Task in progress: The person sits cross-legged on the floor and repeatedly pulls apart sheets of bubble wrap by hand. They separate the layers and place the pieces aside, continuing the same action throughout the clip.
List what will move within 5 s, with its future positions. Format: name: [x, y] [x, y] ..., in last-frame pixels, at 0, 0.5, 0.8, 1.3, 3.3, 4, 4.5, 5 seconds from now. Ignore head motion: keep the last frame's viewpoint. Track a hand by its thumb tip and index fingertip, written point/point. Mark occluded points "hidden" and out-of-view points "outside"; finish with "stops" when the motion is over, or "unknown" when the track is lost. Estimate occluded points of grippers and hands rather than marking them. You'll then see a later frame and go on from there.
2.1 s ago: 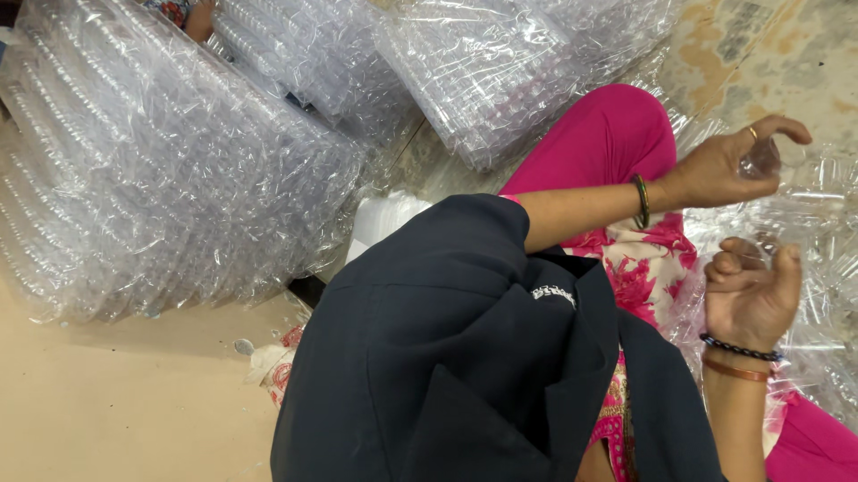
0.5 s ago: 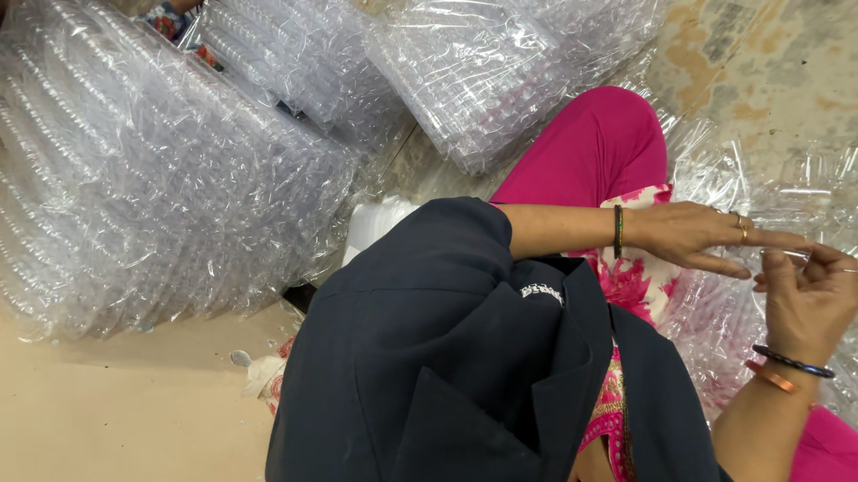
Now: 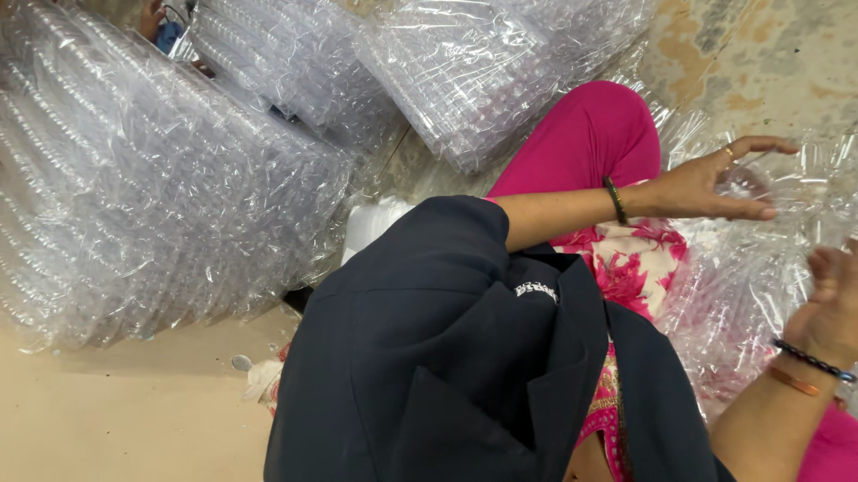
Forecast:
small clear plastic cup: [744, 185] [774, 192] [764, 188] hidden hidden hidden hidden hidden
small clear plastic cup: hidden hidden hidden hidden hidden [787, 298] outside outside
left hand: [770, 218]/[801, 150] [797, 222]/[837, 149] [787, 218]/[827, 141] [754, 251]/[814, 193] [755, 258]/[779, 249] [750, 207]/[780, 206] [748, 309]/[786, 303] [740, 334]/[779, 324]
right hand: [842, 254]/[843, 251] [824, 249]/[777, 233] [814, 248]/[765, 234] [823, 269]/[819, 261] [823, 302]/[833, 299] [761, 281]/[766, 294] [840, 455]/outside outside

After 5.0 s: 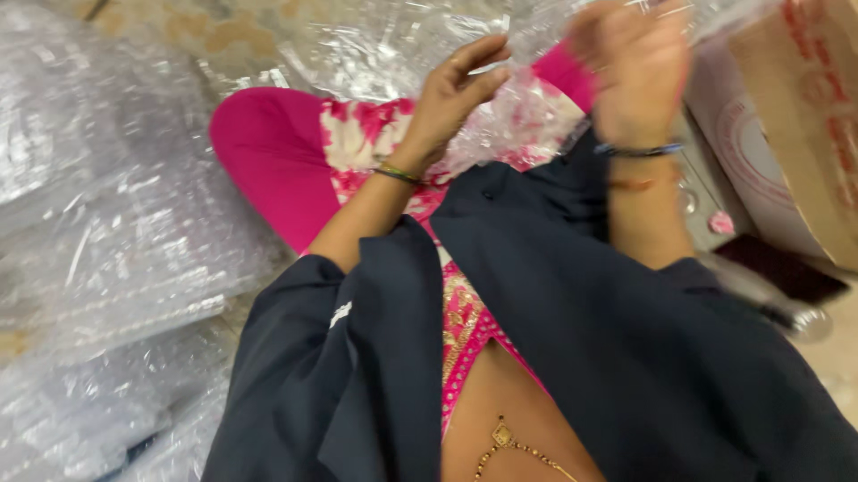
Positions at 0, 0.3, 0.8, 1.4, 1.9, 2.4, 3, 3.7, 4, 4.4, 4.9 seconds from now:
long stack of clear plastic cups: [444, 161] [444, 161] [444, 161] [444, 161] [444, 161] [450, 169] [382, 146] [434, 142] [450, 173] [439, 155] [439, 155]
small clear plastic cup: [643, 16] [427, 25] hidden hidden [475, 92] hidden hidden hidden hidden hidden hidden
small clear plastic cup: hidden hidden hidden hidden hidden hidden hidden hidden hidden outside [428, 16]
left hand: [489, 72]/[490, 38] [429, 35]/[429, 1] [449, 78]/[448, 83] [470, 109]/[465, 78] [453, 97]/[462, 84] [464, 175]/[456, 145] [402, 124]/[403, 100] [457, 147]/[445, 87] [470, 167]/[482, 126] [442, 94]/[428, 62] [416, 21]/outside
right hand: [632, 22]/outside [468, 37]/outside [503, 60]/[477, 84] [506, 61]/[487, 70] [495, 67]/[463, 98] [524, 76]/[522, 79] [475, 100]/[473, 88] [450, 91]/[448, 72] outside outside [458, 7]/[426, 30]

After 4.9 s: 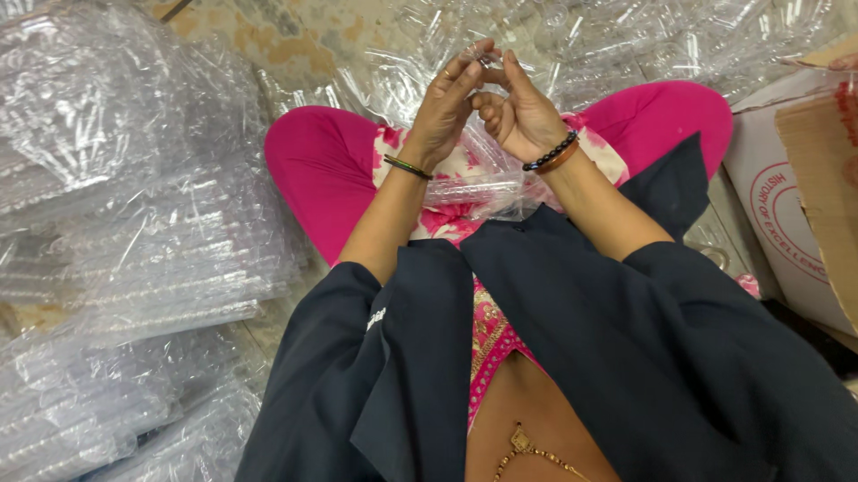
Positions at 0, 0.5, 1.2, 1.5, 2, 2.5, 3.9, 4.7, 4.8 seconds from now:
long stack of clear plastic cups: [472, 191] [459, 193] [445, 156] [445, 163] [476, 171] [489, 154] [468, 188] stops
small clear plastic cup: [485, 63] [518, 85] [512, 96] hidden hidden hidden hidden hidden hidden
left hand: [474, 67]/[488, 45] [509, 208]/[512, 170] [478, 144]/[476, 99] [505, 145]/[496, 91] [516, 177]/[533, 146] [506, 148]/[513, 117] [428, 37]/[442, 35] [442, 53]/[414, 24] [448, 48]/[438, 27]
right hand: [514, 59]/[480, 75] [526, 72]/[526, 63] [510, 105]/[507, 87] [484, 125]/[487, 96] [522, 18]/[519, 8] [525, 23]/outside [457, 108]/[463, 70] [456, 70]/[455, 45] [456, 77]/[457, 43]

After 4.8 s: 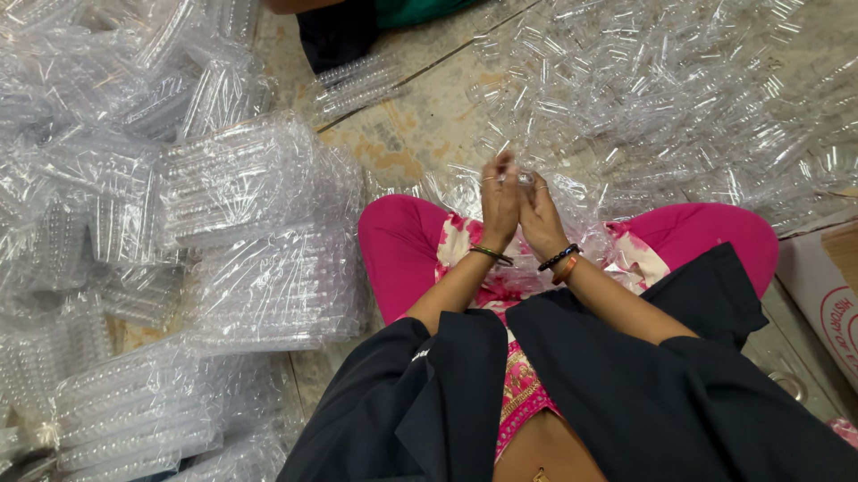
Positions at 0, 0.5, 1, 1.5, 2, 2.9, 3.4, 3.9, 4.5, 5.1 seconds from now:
long stack of clear plastic cups: [523, 268] [523, 268] [533, 273] [518, 241] [521, 234] [551, 213] [561, 206] [560, 199] [600, 118] [727, 158]
clear plastic bag of cup stacks: [563, 234] [563, 234] [563, 234] [563, 234] [563, 234] [563, 234] [563, 234] [563, 234] [563, 234] [579, 247]
small clear plastic cup: [523, 181] [528, 218] [591, 207] [580, 211] hidden hidden hidden hidden hidden hidden
left hand: [514, 168]/[509, 154] [525, 191]/[541, 191] [540, 291]/[561, 250] [522, 254]/[527, 213] [486, 259]/[478, 228] [506, 232]/[501, 208] [517, 241]/[503, 203] [528, 234]/[504, 186] [595, 190]/[580, 154] [584, 256]/[580, 253]
right hand: [518, 189]/[522, 166] [544, 196]/[515, 205] [589, 191]/[588, 186] [570, 231]/[578, 208] [557, 205]/[574, 188] [609, 190]/[652, 156] [596, 195]/[670, 156] [566, 219]/[665, 164] [589, 208]/[622, 165] [652, 224]/[684, 197]

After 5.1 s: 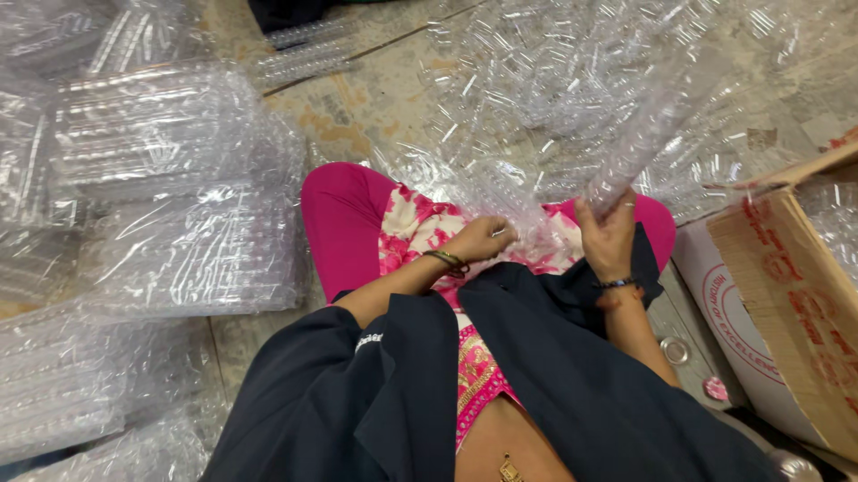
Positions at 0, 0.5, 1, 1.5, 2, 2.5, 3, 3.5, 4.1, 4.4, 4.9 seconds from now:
long stack of clear plastic cups: [641, 138] [585, 173] [582, 213] [522, 215] [528, 212] [577, 219] [588, 209] [524, 220] hidden hidden hidden
clear plastic bag of cup stacks: [516, 221] [496, 210] [493, 189] [496, 203] [526, 204] [583, 216] [579, 209] [531, 218] [529, 231] [521, 213] [532, 228]
left hand: [520, 233]/[516, 232] [550, 212]/[553, 212] [499, 130]/[524, 127] [601, 235]/[619, 228] [614, 257]/[632, 251] [672, 286]/[696, 272] [669, 269]/[692, 253] [631, 270]/[655, 262] [561, 319]/[573, 317] [549, 283]/[560, 279] [487, 137]/[503, 133]
right hand: [578, 202]/[605, 180] [550, 220]/[571, 205] [619, 241]/[629, 212] [567, 268]/[566, 236] [531, 230]/[522, 205] [563, 250]/[568, 222] [575, 249]/[573, 222] [513, 268]/[515, 240] [573, 106]/[586, 67] [562, 116]/[560, 86] [485, 171]/[485, 156]

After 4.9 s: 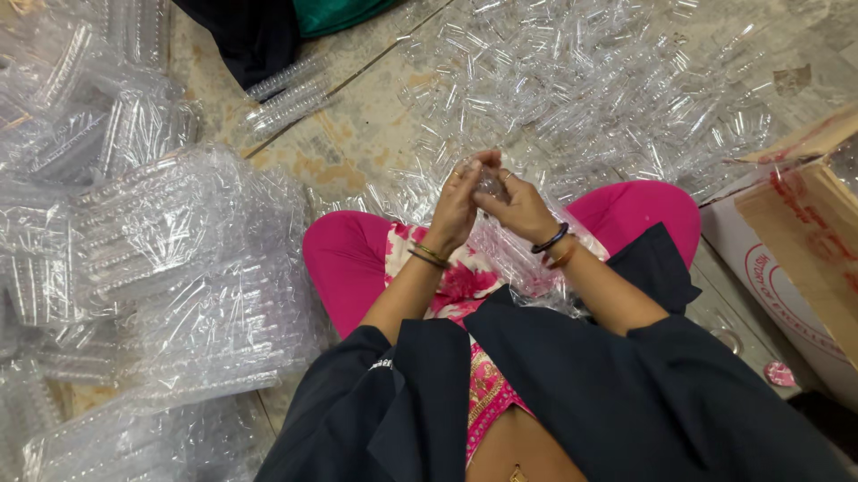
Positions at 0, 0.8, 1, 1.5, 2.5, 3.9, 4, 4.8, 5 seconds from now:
small clear plastic cup: [488, 183] [468, 216] [468, 220] [447, 221] [452, 222] [462, 196] [463, 196] [476, 230] [479, 233]
small clear plastic cup: hidden hidden hidden [507, 183] [466, 235] hidden hidden hidden hidden
left hand: [476, 164]/[492, 154] [449, 202]/[473, 195] [451, 209]/[472, 202] [427, 209]/[435, 177] [442, 206]/[466, 202] [439, 197]/[446, 179] [444, 194]/[458, 179] [457, 229]/[449, 193] [485, 258]/[482, 216]
right hand: [481, 196]/[478, 179] [463, 233]/[462, 230] [463, 235]/[462, 230] [498, 186]/[494, 169] [476, 214]/[451, 224] [457, 218]/[471, 182] [462, 213]/[467, 183] [468, 242]/[474, 214] [480, 229]/[483, 214]

